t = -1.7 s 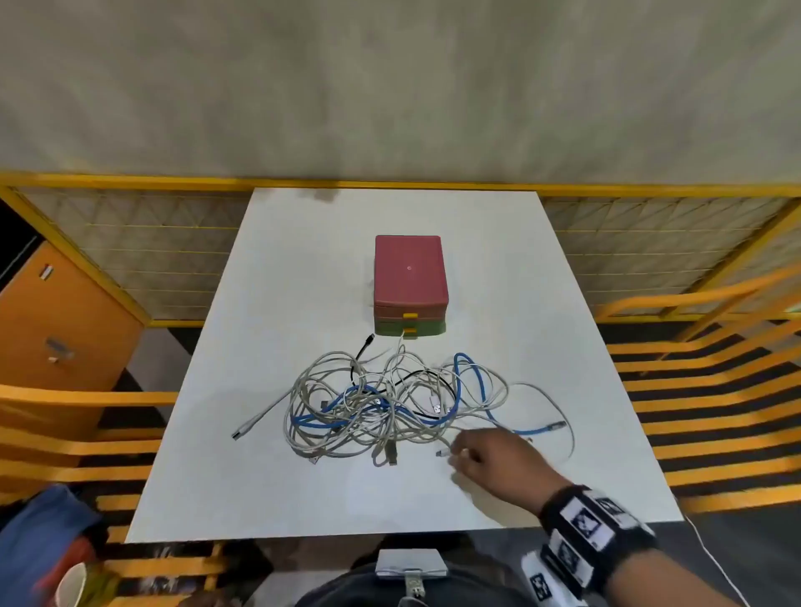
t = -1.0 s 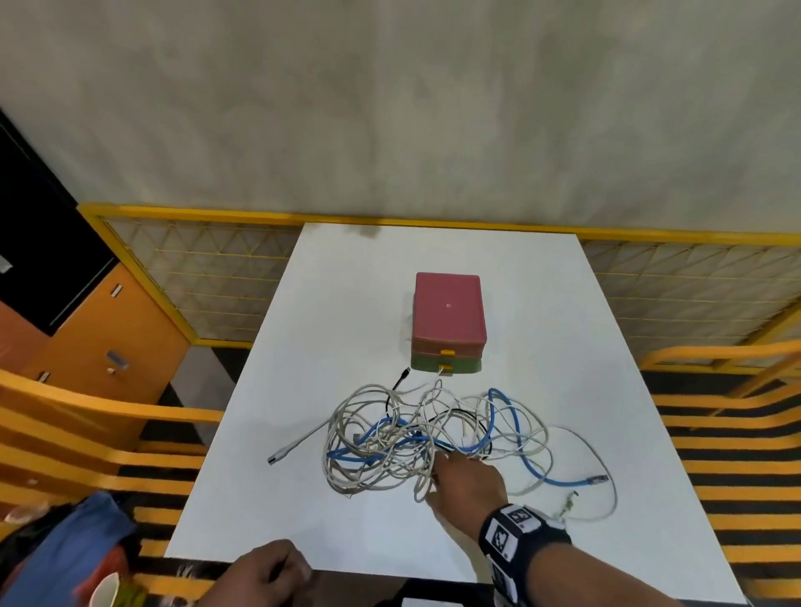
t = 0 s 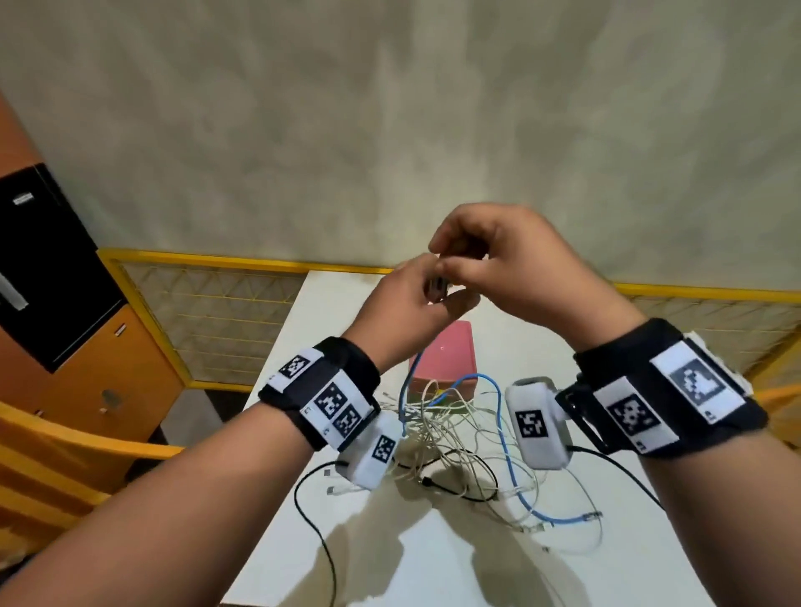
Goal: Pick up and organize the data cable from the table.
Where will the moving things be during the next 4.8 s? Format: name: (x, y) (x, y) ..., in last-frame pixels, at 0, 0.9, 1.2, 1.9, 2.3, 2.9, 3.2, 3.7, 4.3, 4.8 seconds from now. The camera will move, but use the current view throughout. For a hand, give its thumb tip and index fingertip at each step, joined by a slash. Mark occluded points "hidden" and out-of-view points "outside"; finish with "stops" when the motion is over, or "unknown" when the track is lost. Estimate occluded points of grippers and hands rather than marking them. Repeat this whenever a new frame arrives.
blue data cable: (438, 394) (417, 454) (426, 424) (432, 461) (411, 531) (429, 525) (390, 552) (383, 511) (378, 514) (389, 523)
tangle of white cables: (451, 444) (429, 426) (422, 456) (436, 424) (425, 446) (443, 436) stops
left hand: (474, 292)/(453, 287) (370, 528)/(334, 569) (414, 383)/(409, 397) (411, 544)/(391, 557) (410, 428)/(399, 445) (426, 553)/(411, 578) (418, 461)/(415, 472) (351, 342)/(398, 371) (373, 343)/(421, 359) (391, 356)/(431, 368)
right hand: (445, 266)/(434, 254) (465, 355)/(452, 363) (432, 377)/(419, 383) (464, 351)/(452, 357) (446, 384)/(430, 380) (453, 390)/(443, 392) (413, 458)/(404, 481) (428, 531)/(408, 520) (448, 492)/(435, 490) (471, 526)/(459, 515)

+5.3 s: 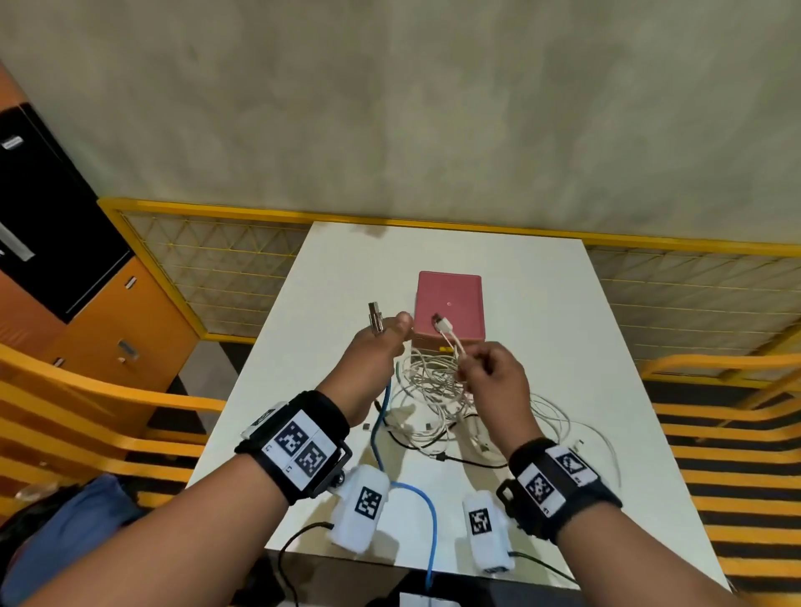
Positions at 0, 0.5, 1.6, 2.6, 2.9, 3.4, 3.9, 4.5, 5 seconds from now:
blue data cable: (394, 484) (429, 464) (334, 542) (409, 559) (383, 527) hidden hidden hidden hidden
white data cable: (457, 350) (437, 362) (426, 394) (442, 415) (433, 451) (403, 454) (447, 417) (390, 463) (429, 513)
tangle of white cables: (457, 400) (450, 454) (419, 400) (471, 391) (444, 378) (433, 393) (461, 392) (462, 388) (481, 377)
left hand: (411, 308)/(422, 323) (443, 285)/(480, 307) (379, 388)/(384, 431) (441, 353)/(449, 354) (445, 424)/(428, 432) (346, 572)/(327, 569) (441, 376)/(429, 374) (362, 509)/(351, 508) (442, 436)/(444, 425)
right hand: (464, 358)/(464, 362) (441, 338)/(441, 336) (439, 354)/(427, 356) (437, 343)/(409, 352) (454, 334)/(439, 338) (455, 341)/(440, 344) (434, 352)/(420, 361) (467, 362)/(450, 362) (434, 394)/(422, 400)

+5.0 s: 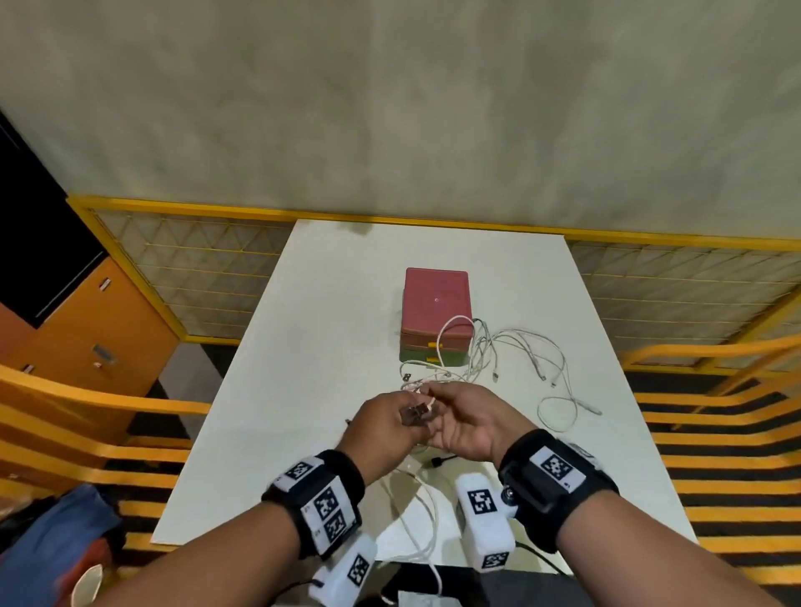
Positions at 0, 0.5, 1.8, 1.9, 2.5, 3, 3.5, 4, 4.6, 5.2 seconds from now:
blue data cable: hidden hidden (364, 480) (377, 469) (397, 432) (366, 534) (354, 477) (349, 480) (355, 471) (349, 475)
black data cable: (438, 461) (438, 461) (430, 423) (451, 394) (442, 400) (445, 402) (409, 490) (377, 503) (376, 461) (363, 465)
white data cable: (423, 507) (402, 537) (411, 523) (411, 512) (433, 500) (426, 520) (389, 509) (382, 499) (386, 475) (376, 478)
tangle of white cables: (476, 369) (457, 396) stops
left hand: (434, 430)/(436, 419) (378, 570)/(378, 549) (404, 362)/(428, 378) (420, 349)/(446, 358) (432, 315)/(451, 323) (427, 436)/(419, 468) (396, 353)/(404, 376) (375, 330)/(398, 355) (388, 341)/(412, 367) (376, 342)/(397, 363)
right hand: (424, 389)/(414, 395) (471, 370)/(467, 373) (449, 388)/(446, 387) (457, 357)/(458, 356) (462, 352)/(453, 370) (466, 324)/(458, 326) (427, 386)/(423, 388) (420, 491)/(434, 494) (394, 434)/(406, 439) (418, 451)/(415, 448)

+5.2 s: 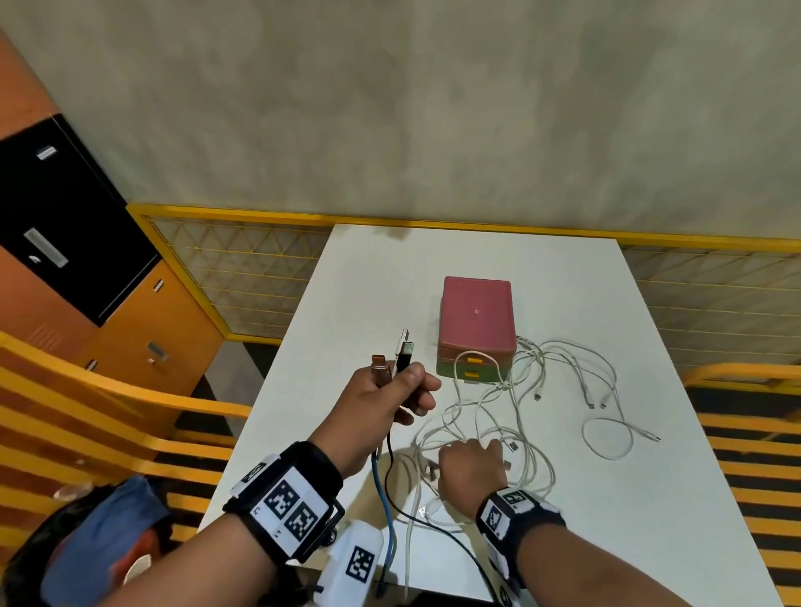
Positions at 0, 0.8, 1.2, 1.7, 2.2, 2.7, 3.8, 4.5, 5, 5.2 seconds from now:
blue data cable: (384, 507) (392, 491) (435, 451) (435, 478) (416, 535) (294, 526) (381, 491) (242, 537) (353, 525) (319, 568)
black data cable: (400, 511) (421, 526) (470, 486) (479, 502) (464, 532) (315, 546) (396, 577) (270, 564) (312, 577) (328, 582)
white data cable: (413, 513) (413, 504) (429, 513) (452, 526) (445, 544) (342, 527) (400, 538) (285, 538) hidden hidden
white data cable: hidden (473, 425) (494, 442) (475, 481) (459, 430) (420, 436) (439, 485) (404, 440) (467, 426) (450, 439)
tangle of white cables: (501, 419) (501, 419) (537, 436) (565, 426) (535, 423) (506, 418) (514, 419) (518, 420) (568, 416) (568, 416)
left hand: (414, 365)/(437, 387) (432, 369)/(450, 383) (488, 328)/(505, 330) (501, 349)/(496, 349) (461, 399)/(457, 430) (370, 399)/(355, 436) (448, 435)/(443, 433) (324, 469)/(291, 478) (449, 491)/(438, 490) (396, 526)/(372, 516)
right hand: (454, 473)/(452, 468) (475, 404)/(475, 413) (497, 340)/(489, 340) (474, 358)/(468, 382) (449, 391)/(456, 384) (483, 361)/(484, 369) (487, 377)/(487, 374) (541, 367)/(537, 379) (463, 366)/(456, 378) (492, 361)/(478, 369)

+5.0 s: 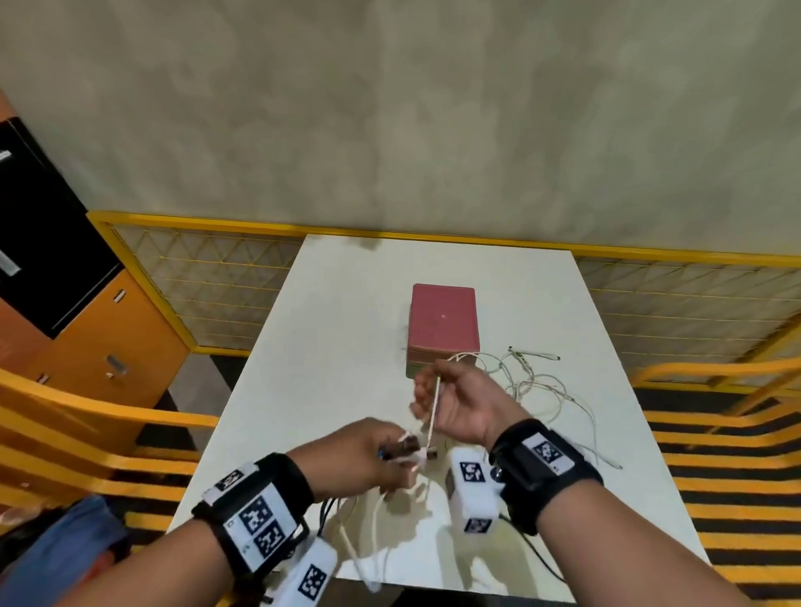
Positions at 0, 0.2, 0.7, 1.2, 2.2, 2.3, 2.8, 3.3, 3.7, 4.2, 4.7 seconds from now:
blue data cable: (323, 516) (290, 559) (340, 480) (356, 526) (286, 542) (304, 503) (354, 513) (303, 558) (328, 521) (362, 494) (402, 467)
black data cable: (282, 567) (299, 571) hidden hidden (301, 558) (321, 560) (326, 551) (330, 541) (334, 534) (383, 502) (410, 482)
white data cable: hidden hidden hidden hidden (326, 553) (328, 551) (339, 540) (350, 531) (359, 523) (389, 502) (424, 469)
white data cable: (432, 419) (417, 433) (419, 480) (450, 482) (401, 435) (399, 448) (406, 485) (415, 463) (400, 552) (394, 520) (425, 497)
left hand: (415, 479)/(404, 478) (365, 516)/(342, 507) (401, 385)/(368, 385) (436, 438)/(412, 448) (359, 493)/(339, 480) (372, 418)/(347, 422) (424, 454)/(413, 447) (373, 529)/(359, 514) (387, 431)/(380, 431) (406, 377)/(427, 416) (424, 367)/(442, 384)
right hand: (428, 364)/(422, 375) (456, 360)/(443, 368) (444, 386)/(433, 390) (465, 367)/(453, 365) (446, 386)/(430, 391) (439, 388)/(424, 395) (441, 397)/(429, 406) (429, 442)/(426, 450) (454, 575)/(440, 578) (556, 386)/(556, 399) (524, 366)/(517, 371)

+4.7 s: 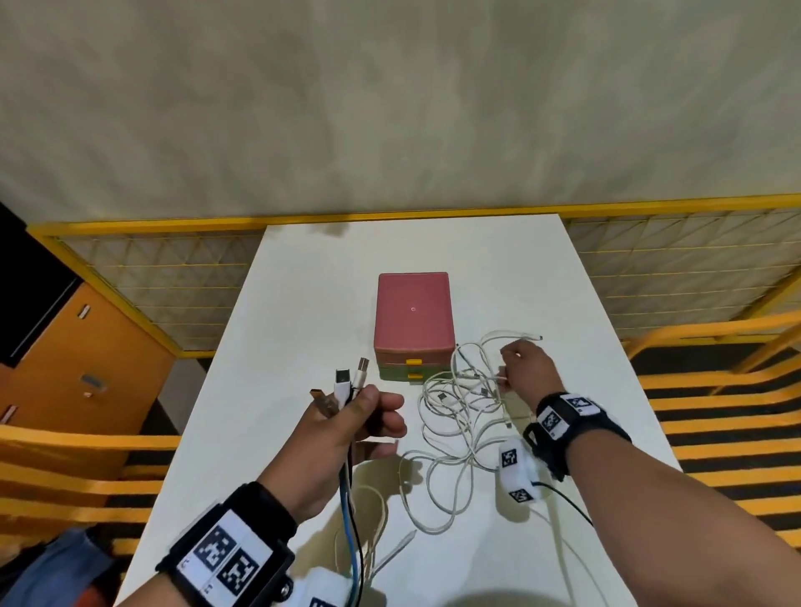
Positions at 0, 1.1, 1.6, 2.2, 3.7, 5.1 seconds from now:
blue data cable: (348, 519) (361, 471) (359, 491) outside (258, 554) (294, 557)
black data cable: (358, 538) (367, 485) (368, 523) hidden hidden (304, 579)
white data cable: (376, 519) (382, 505) hidden hidden hidden (319, 579)
white data cable: (376, 557) (382, 533) hidden hidden hidden (326, 602)
tangle of white cables: (461, 423) (448, 443) (424, 484) (433, 447) (445, 458) (470, 458)
left hand: (370, 392)/(397, 406) (393, 319)/(419, 317) (368, 329)/(407, 344) (350, 501)/(340, 548) (337, 428)/(306, 434) (323, 414)/(342, 426)
right hand: (506, 357)/(498, 364) (443, 309)/(426, 307) (425, 307)/(417, 311) (460, 323)/(449, 325) (449, 385)/(429, 382) outside/(448, 580)

